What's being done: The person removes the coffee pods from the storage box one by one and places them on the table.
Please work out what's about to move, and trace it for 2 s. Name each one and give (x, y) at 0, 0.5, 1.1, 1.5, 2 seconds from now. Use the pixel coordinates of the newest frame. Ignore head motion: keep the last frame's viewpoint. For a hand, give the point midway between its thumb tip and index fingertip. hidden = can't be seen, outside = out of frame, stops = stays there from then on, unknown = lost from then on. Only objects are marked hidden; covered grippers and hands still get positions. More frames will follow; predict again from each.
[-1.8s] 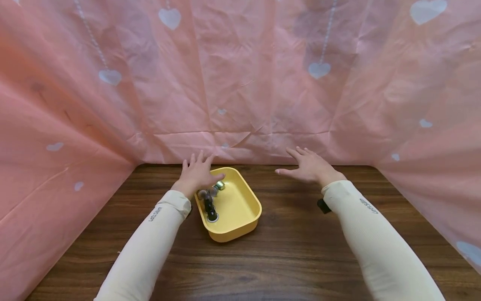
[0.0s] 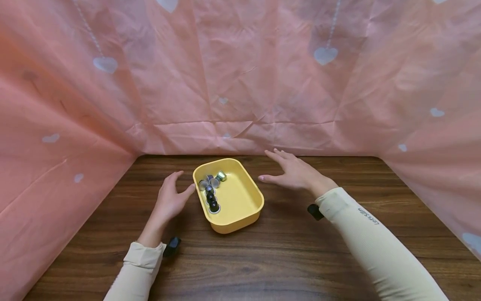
left hand: (192, 178) (188, 188) (203, 202) (204, 198) (209, 201)

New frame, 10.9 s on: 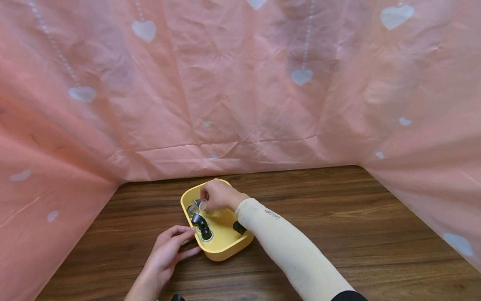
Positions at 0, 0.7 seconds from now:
dark coffee pod with silver lid: (203, 206) (224, 183)
right hand: (211, 206) (228, 185)

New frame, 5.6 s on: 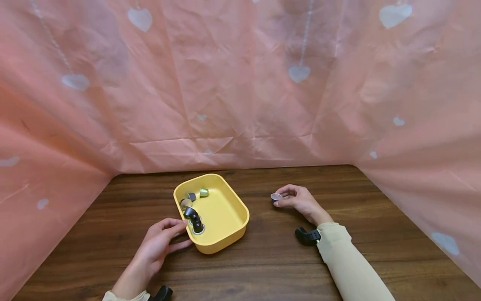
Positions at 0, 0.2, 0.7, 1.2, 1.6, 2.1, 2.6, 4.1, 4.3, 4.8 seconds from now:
right hand: (279, 199) (279, 199) (280, 201) (279, 203) (279, 202) (282, 193) (290, 176) (242, 181) (235, 181) (219, 179)

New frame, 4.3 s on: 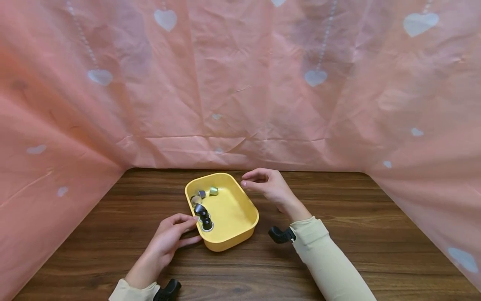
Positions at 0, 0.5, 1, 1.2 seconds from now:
right hand: (246, 181) (230, 178) (222, 179) (219, 179)

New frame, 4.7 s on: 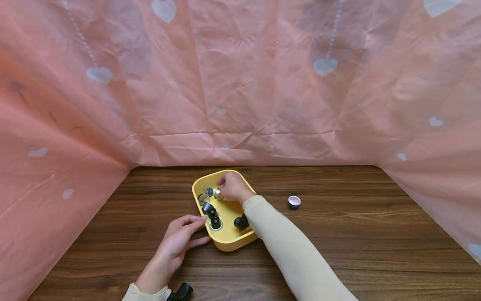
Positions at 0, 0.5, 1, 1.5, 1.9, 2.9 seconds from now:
green coffee pod: (217, 193) (218, 194) (218, 194) (217, 187) (216, 184) (241, 164)
right hand: (223, 192) (224, 195) (224, 195) (223, 187) (222, 185) (245, 165)

